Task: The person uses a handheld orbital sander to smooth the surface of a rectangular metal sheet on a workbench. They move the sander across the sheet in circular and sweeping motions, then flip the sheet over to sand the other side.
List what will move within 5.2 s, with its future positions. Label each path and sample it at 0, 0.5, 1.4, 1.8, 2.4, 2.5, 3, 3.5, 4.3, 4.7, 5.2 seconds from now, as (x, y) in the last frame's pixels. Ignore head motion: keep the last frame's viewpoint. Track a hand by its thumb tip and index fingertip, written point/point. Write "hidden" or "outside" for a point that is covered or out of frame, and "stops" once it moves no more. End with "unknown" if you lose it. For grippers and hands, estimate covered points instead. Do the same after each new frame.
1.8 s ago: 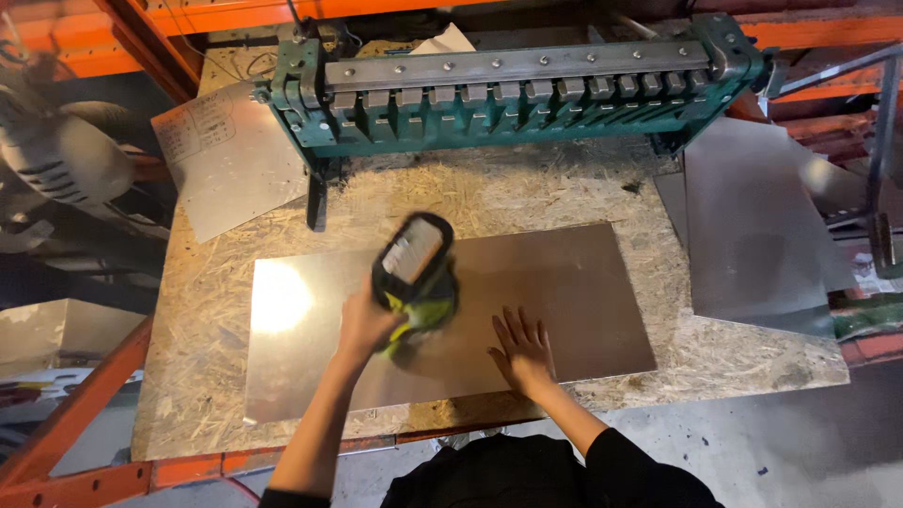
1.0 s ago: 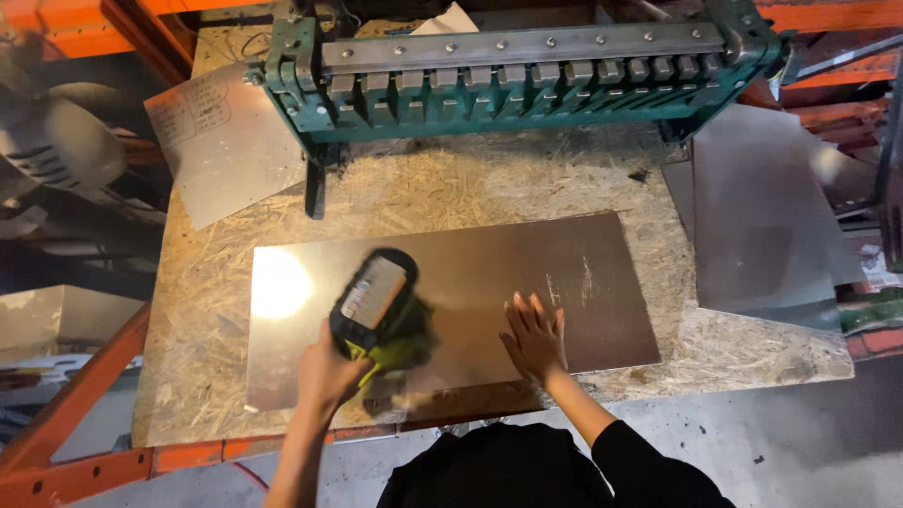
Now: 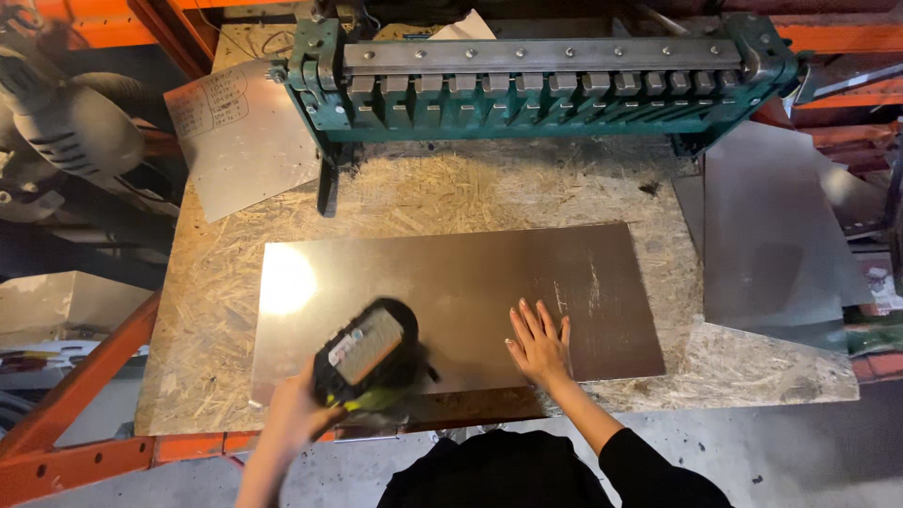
green and black cordless orbital sander: (371, 365) (357, 322) (362, 305) (351, 281) (362, 251) (364, 257) (371, 232) (330, 262) (322, 281) (352, 336) (312, 350)
left hand: (346, 412)/(337, 361) (351, 364)/(324, 315) (358, 342)/(328, 307) (352, 312)/(319, 288) (365, 274)/(333, 254) (364, 284)/(332, 263) (374, 255)/(343, 238) (325, 286)/(291, 268) (323, 309)/(289, 289) (344, 382)/(312, 342) (310, 394)/(277, 368)

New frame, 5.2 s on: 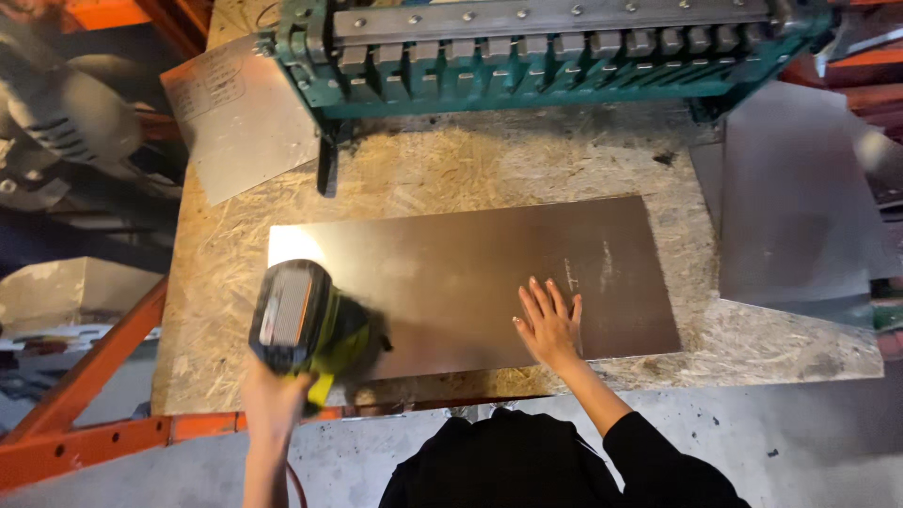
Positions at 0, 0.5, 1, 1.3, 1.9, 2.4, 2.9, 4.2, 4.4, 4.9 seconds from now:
green and black cordless orbital sander: (313, 333) (310, 329) (364, 332) (318, 357) (387, 320) (360, 361) (338, 371) (236, 392) (230, 359) (240, 333)
left hand: (313, 377)/(279, 351) (317, 375)/(276, 345) (369, 372)/(328, 340) (328, 406)/(294, 389) (396, 363)/(360, 347) (347, 410)/(313, 367) (332, 426)/(300, 379) (237, 442)/(194, 425) (241, 404)/(195, 387) (241, 376)/(203, 362)

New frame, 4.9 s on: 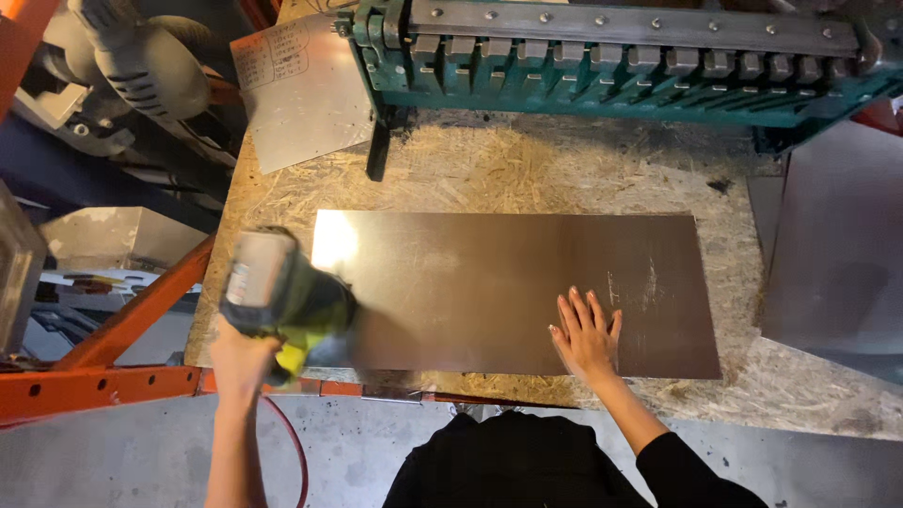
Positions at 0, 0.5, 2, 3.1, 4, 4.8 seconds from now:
green and black cordless orbital sander: (285, 299) (329, 287) (348, 209) (321, 232) (279, 267) (292, 323)
left hand: (281, 340)/(248, 321) (317, 321)/(288, 289) (346, 228)/(316, 205) (323, 260)/(291, 232) (282, 302)/(244, 285) (280, 379)/(255, 345)

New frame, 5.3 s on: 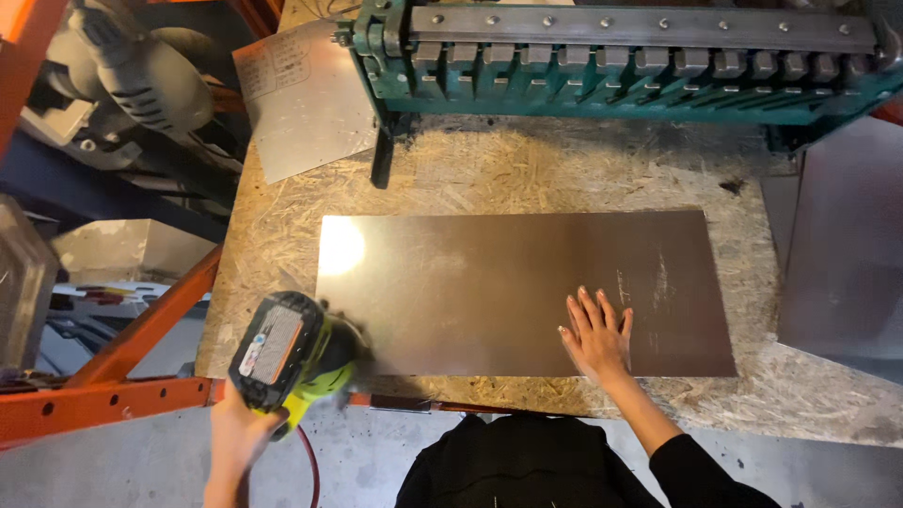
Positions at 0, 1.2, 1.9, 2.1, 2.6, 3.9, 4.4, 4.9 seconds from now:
green and black cordless orbital sander: (295, 360) (337, 302) (328, 263) (354, 272) (346, 240) (390, 213) (457, 227) (396, 223)
left hand: (284, 418)/(254, 377) (339, 350)/(307, 325) (333, 301)/(299, 280) (352, 307)/(319, 280) (361, 268)/(323, 246) (405, 234)/(368, 223) (453, 256)/(432, 223) (394, 250)/(364, 230)

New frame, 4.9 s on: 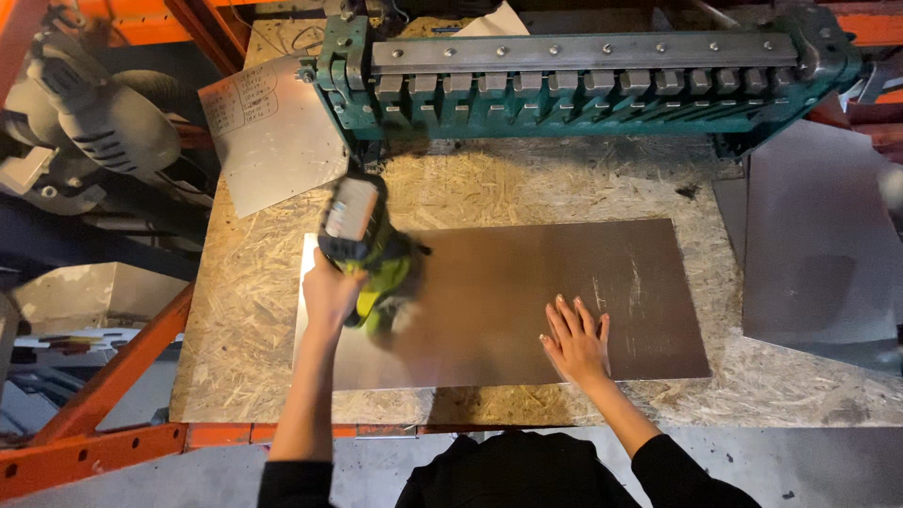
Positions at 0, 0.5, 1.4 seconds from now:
green and black cordless orbital sander: (368, 250) (415, 279) (426, 365)
left hand: (368, 277)/(337, 259) (408, 316)/(379, 286) (418, 408)/(393, 360)

